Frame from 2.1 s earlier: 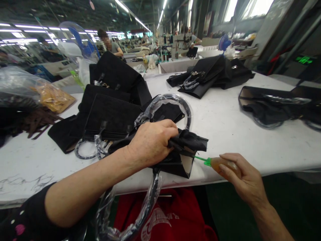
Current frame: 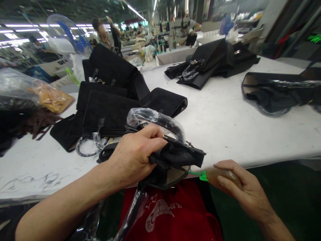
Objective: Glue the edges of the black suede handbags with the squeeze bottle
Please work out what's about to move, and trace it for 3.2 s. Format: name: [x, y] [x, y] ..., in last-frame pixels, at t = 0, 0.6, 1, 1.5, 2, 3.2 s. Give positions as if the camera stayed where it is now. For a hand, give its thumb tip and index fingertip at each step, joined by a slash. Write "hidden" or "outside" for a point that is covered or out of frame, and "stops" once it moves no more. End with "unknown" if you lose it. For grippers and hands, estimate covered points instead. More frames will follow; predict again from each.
squeeze glue bottle with green nozzle: [219, 178] [219, 183] [219, 183] [221, 185] [219, 180] [225, 187]
black suede handbag: [160, 161] [161, 170] stops
left hand: [157, 152]/[163, 152] [152, 166]/[163, 169] [150, 169]/[156, 173] [149, 171]/[153, 177] [150, 169]/[155, 175] [152, 168]/[154, 175]
right hand: [222, 176]/[219, 169] [221, 181]/[218, 174] [221, 183]/[219, 178] [222, 182]/[218, 176] [221, 179]/[219, 175] [226, 182]/[222, 175]

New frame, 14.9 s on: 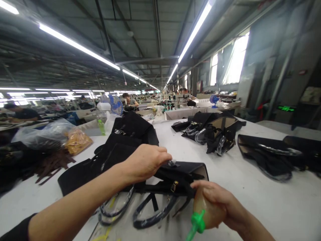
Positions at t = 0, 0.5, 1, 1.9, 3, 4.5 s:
squeeze glue bottle with green nozzle: [207, 210] [217, 198] [218, 196] [220, 193] [220, 181] [214, 195]
black suede handbag: [176, 179] [184, 177] [182, 182] [183, 177] [178, 175] [184, 185]
left hand: [165, 160]/[168, 163] [177, 182]/[180, 173] [192, 191]/[186, 174] [189, 185]/[182, 173] [162, 169]/[159, 168] [185, 189]/[177, 162]
right hand: [205, 194]/[193, 187] [211, 177]/[203, 192] unknown

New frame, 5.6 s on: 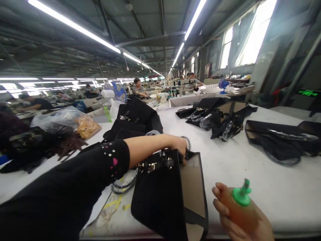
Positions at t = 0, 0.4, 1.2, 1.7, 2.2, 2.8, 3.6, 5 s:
squeeze glue bottle with green nozzle: [239, 209] [244, 191] [236, 177] [234, 181] [233, 180] [238, 196] [242, 214] [243, 226]
black suede handbag: [168, 194] [172, 201] [171, 207] [171, 211] [171, 211] [173, 210] [172, 210] [170, 196]
left hand: [185, 165]/[184, 159] [193, 172]/[192, 166] [194, 174]/[198, 172] [194, 174]/[198, 173] [194, 174]/[198, 173] [195, 175]/[198, 173] [195, 174]/[198, 172] [191, 166]/[193, 162]
right hand: [238, 193]/[221, 185] [250, 183]/[242, 180] [233, 174]/[233, 171] [231, 177]/[230, 174] [229, 179]/[230, 176] [236, 193]/[234, 188] [241, 209]/[237, 201] [242, 227]/[236, 218]

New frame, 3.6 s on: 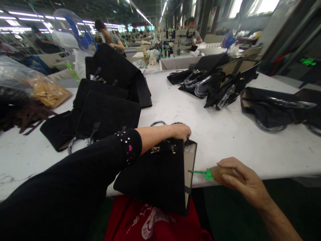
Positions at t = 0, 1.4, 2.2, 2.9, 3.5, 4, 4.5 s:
squeeze glue bottle with green nozzle: [224, 175] [225, 188] [214, 161] [216, 164] [212, 161] [211, 165] [217, 166]
black suede handbag: [158, 174] [155, 165] [165, 153] [162, 155] [160, 156] stops
left hand: [183, 143]/[186, 141] [179, 136]/[183, 132] [180, 133]/[182, 132] [179, 136]/[180, 137] [180, 139]/[180, 142] stops
right hand: [223, 171]/[221, 165] [224, 188]/[219, 182] [213, 161]/[213, 156] [215, 160]/[215, 157] [211, 161]/[211, 157] [212, 163]/[211, 158] [215, 162]/[215, 159]

